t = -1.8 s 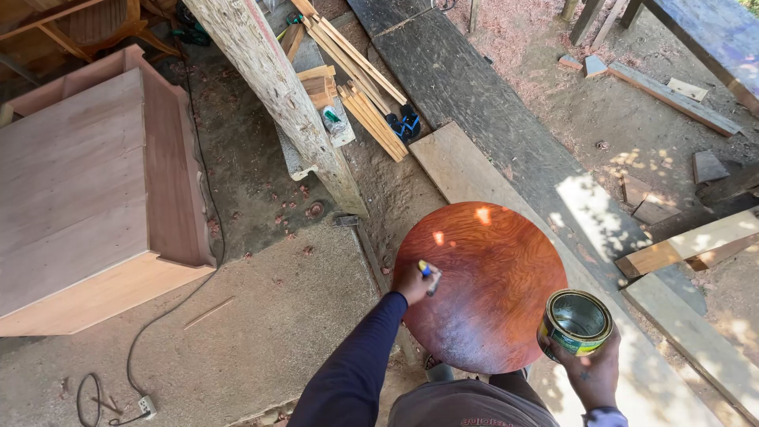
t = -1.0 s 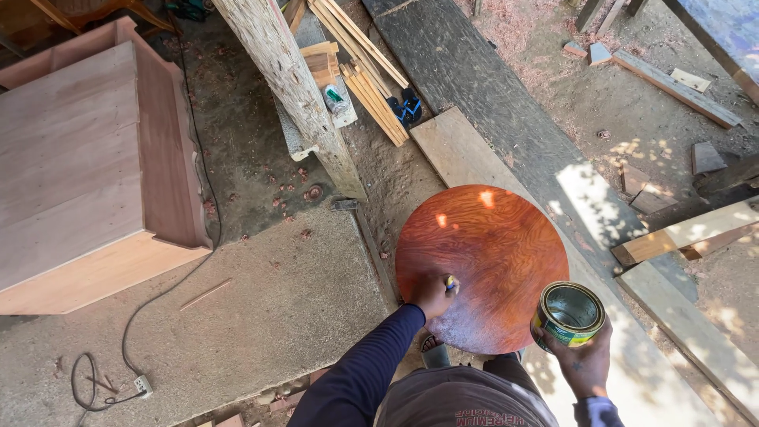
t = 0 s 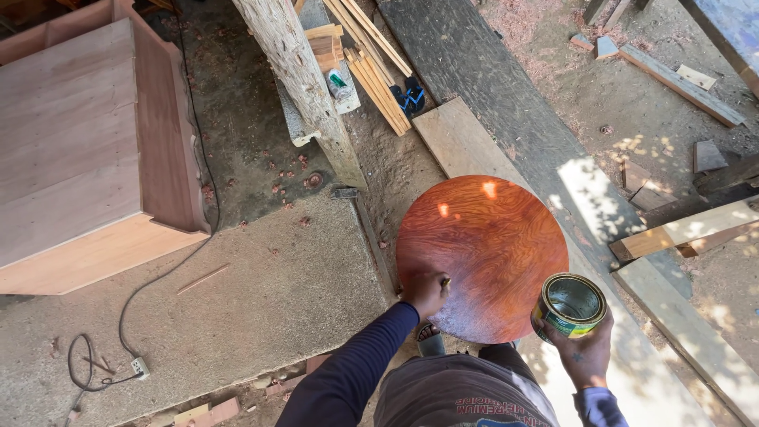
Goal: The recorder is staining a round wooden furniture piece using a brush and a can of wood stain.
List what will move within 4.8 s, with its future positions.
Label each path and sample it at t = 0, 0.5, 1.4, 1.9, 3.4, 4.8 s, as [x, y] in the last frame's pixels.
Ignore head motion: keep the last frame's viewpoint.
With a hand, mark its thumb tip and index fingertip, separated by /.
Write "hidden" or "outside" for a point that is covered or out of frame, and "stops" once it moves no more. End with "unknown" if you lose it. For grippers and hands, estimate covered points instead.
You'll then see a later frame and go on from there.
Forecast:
paintbrush with blue and yellow handle: [445, 283] [411, 266] [432, 285] [417, 254] [445, 286] [484, 327]
open can of wood stain: [570, 307] [569, 309] [572, 313] [573, 316] [569, 310] [579, 285]
left hand: [448, 284]/[447, 288] [415, 267]/[417, 266] [440, 289]/[442, 288] [417, 257]/[416, 255] [450, 289]/[451, 286] [494, 328]/[493, 324]
right hand: [541, 324]/[597, 302] [540, 325]/[594, 303] [541, 327]/[600, 308] [541, 331]/[602, 312] [539, 326]/[597, 305] [558, 311]/[596, 271]

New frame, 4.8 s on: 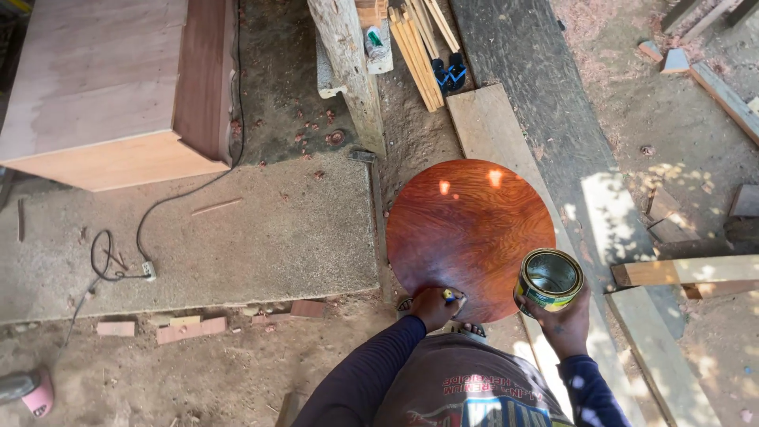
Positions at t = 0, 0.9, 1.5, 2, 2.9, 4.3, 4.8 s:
paintbrush with blue and yellow handle: [452, 298] [442, 270] [499, 291] [485, 288] [489, 300] [410, 276] [441, 290]
open can of wood stain: [549, 281] [514, 268] [506, 280] [503, 289] [511, 295] [563, 279] [562, 277]
left hand: [460, 300]/[461, 297] [447, 275]/[444, 260] [504, 298]/[503, 282] [499, 292]/[495, 283] [502, 303]/[502, 294] [417, 272]/[414, 271] [443, 289]/[444, 283]
right hand: [521, 299]/[570, 272] [504, 296]/[541, 248] [491, 315]/[532, 254] [500, 319]/[523, 263] [510, 322]/[530, 270] [546, 307]/[584, 263] [544, 308]/[588, 259]

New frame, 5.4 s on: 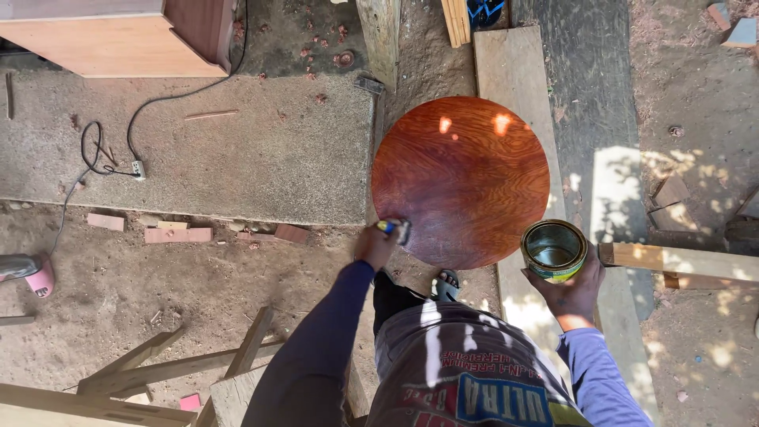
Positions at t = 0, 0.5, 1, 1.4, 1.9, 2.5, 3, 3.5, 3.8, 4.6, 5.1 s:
paintbrush with blue and yellow handle: [394, 229] [423, 240] [415, 241] [355, 212] [361, 210] [374, 214] [386, 215] [379, 206] [390, 223] [392, 232] [384, 231]
open can of wood stain: [554, 250] [550, 248] [550, 250] [550, 248] [558, 255] [550, 275] [533, 276] [574, 242] [592, 189] [524, 162] [563, 170]
round reddish-brown wooden table: [460, 183] [460, 183] [460, 183] [460, 183] [460, 183] [460, 183] [460, 183] [460, 183] [460, 183] [460, 183] [482, 204]
left hand: [401, 230]/[400, 226] [433, 238]/[431, 235] [423, 242]/[422, 238] [364, 201]/[357, 209] [371, 209]/[361, 215] [390, 215]/[384, 198] [403, 217]/[396, 199] [397, 207]/[389, 207] [408, 233]/[394, 212] [408, 230]/[397, 219] [402, 228]/[395, 227]
right hand: [525, 275]/[586, 240] [519, 273]/[577, 238] [518, 275]/[576, 239] [518, 273]/[579, 238] [524, 276]/[589, 245] [513, 284]/[579, 273] [494, 280]/[561, 276] [536, 252]/[601, 234] [559, 205]/[612, 180] [501, 182]/[544, 151] [561, 191]/[564, 175]

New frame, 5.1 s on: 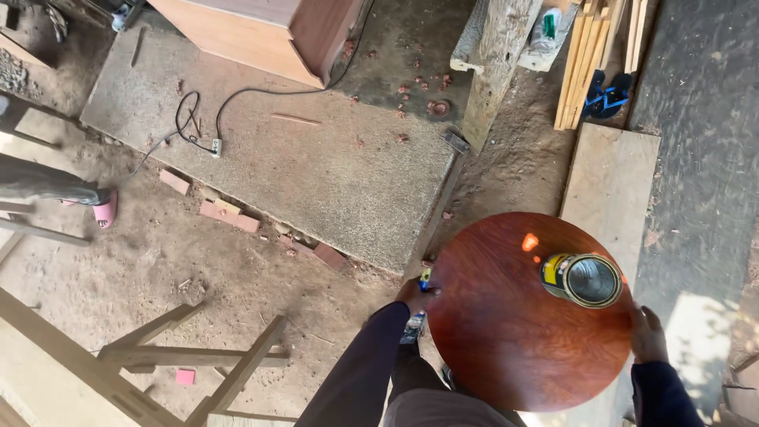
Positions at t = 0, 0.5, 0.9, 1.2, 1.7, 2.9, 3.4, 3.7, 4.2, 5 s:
paintbrush with blue and yellow handle: [422, 287] [445, 273] [484, 225] [508, 200] [516, 199] [480, 326] [440, 291] [478, 361] [424, 271] [474, 348]
open can of wood stain: [581, 279] [581, 279] [581, 279] [581, 279] [581, 279] [599, 325] [589, 352] [589, 360] outside [610, 412]
round reddish-brown wooden table: [530, 311] [559, 314] [560, 306] [554, 290] [556, 286] [537, 302] stops
left hand: [441, 291]/[435, 286] [463, 279]/[457, 280] [496, 236]/[476, 232] [517, 214]/[495, 207] [521, 214]/[503, 201] [487, 331]/[484, 319] [447, 296]/[447, 283] [486, 367]/[487, 357] [431, 272]/[434, 263] [480, 356]/[481, 343]
right hand: [630, 313]/[640, 296] [686, 325]/[659, 334] [674, 377]/[641, 369] [645, 386]/[612, 371] [636, 390]/[603, 376] [576, 331]/[639, 305] [564, 360]/[627, 332] [565, 365]/[632, 350] [590, 421]/outside [577, 408]/[654, 405]

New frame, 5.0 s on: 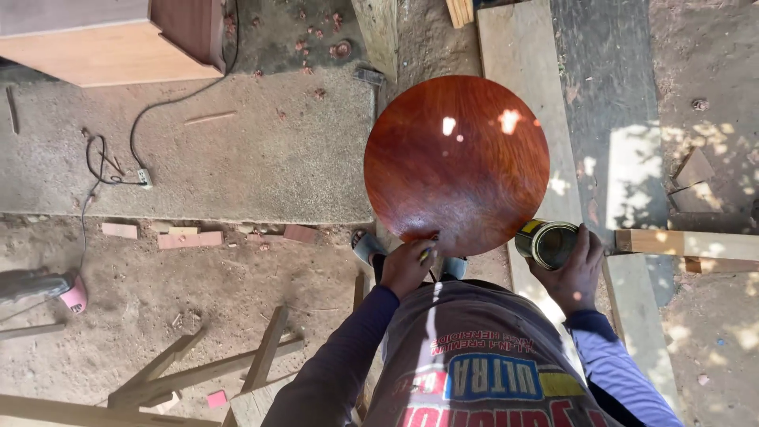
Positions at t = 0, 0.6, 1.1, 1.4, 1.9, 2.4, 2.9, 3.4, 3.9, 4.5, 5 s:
paintbrush with blue and yellow handle: [428, 249] [372, 208] [407, 235] [421, 248] [374, 209] [489, 259] [493, 264] [483, 235] [447, 236] [475, 232] [455, 231]
open can of wood stain: [549, 243] [535, 233] [532, 226] [529, 223] [527, 224] [507, 221] [508, 228] [496, 223] [466, 232] [491, 232] [520, 235]
left hand: [435, 253]/[433, 242] [379, 210]/[373, 200] [413, 236]/[410, 226] [428, 251]/[427, 245] [380, 211]/[373, 200] [487, 278]/[490, 255] [491, 281]/[496, 261] [491, 245]/[489, 233] [463, 244]/[455, 232] [490, 235]/[485, 224] [454, 234]/[456, 225]
right hand: [530, 261]/[584, 226] [516, 249]/[569, 217] [510, 245]/[573, 212] [505, 244]/[563, 209] [507, 247]/[557, 208] [483, 254]/[545, 202] [488, 263]/[545, 210] [488, 260]/[505, 202] [465, 272]/[470, 208] [485, 272]/[501, 201] [507, 267]/[541, 207]

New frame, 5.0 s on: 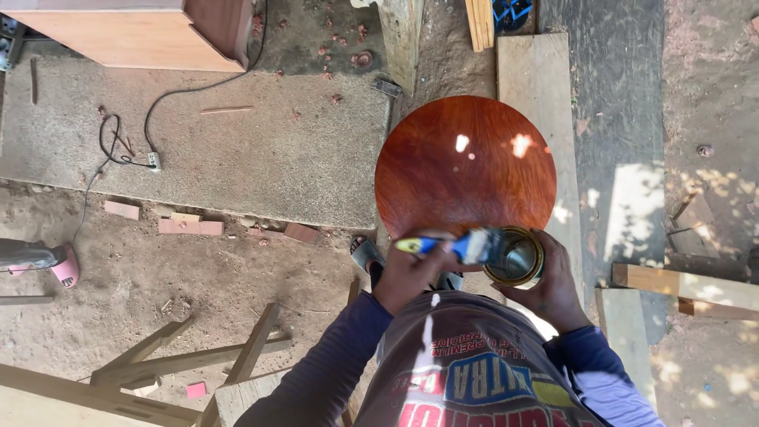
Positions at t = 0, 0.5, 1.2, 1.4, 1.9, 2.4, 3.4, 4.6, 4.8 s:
paintbrush with blue and yellow handle: [448, 247] [425, 245] [450, 261] [433, 260] [422, 254] [398, 242] [401, 228] [492, 278] [490, 274]
open can of wood stain: [514, 257] [527, 264] [537, 251] [548, 248] [545, 250] [555, 248] [544, 245] [495, 264] [495, 263]
left hand: [447, 250]/[450, 241] [432, 245]/[427, 242] [456, 260]/[452, 255] [441, 260]/[437, 256] [429, 251]/[425, 248] [410, 241]/[405, 239] [409, 230]/[407, 225] [476, 295]/[498, 267] [476, 289]/[493, 263]
right hand: [498, 288]/[536, 232] [509, 293]/[553, 242] [514, 279]/[566, 230] [521, 273]/[580, 227] [519, 275]/[576, 230] [521, 274]/[590, 230] [515, 271]/[587, 225] [478, 299]/[521, 239] [475, 298]/[519, 239]

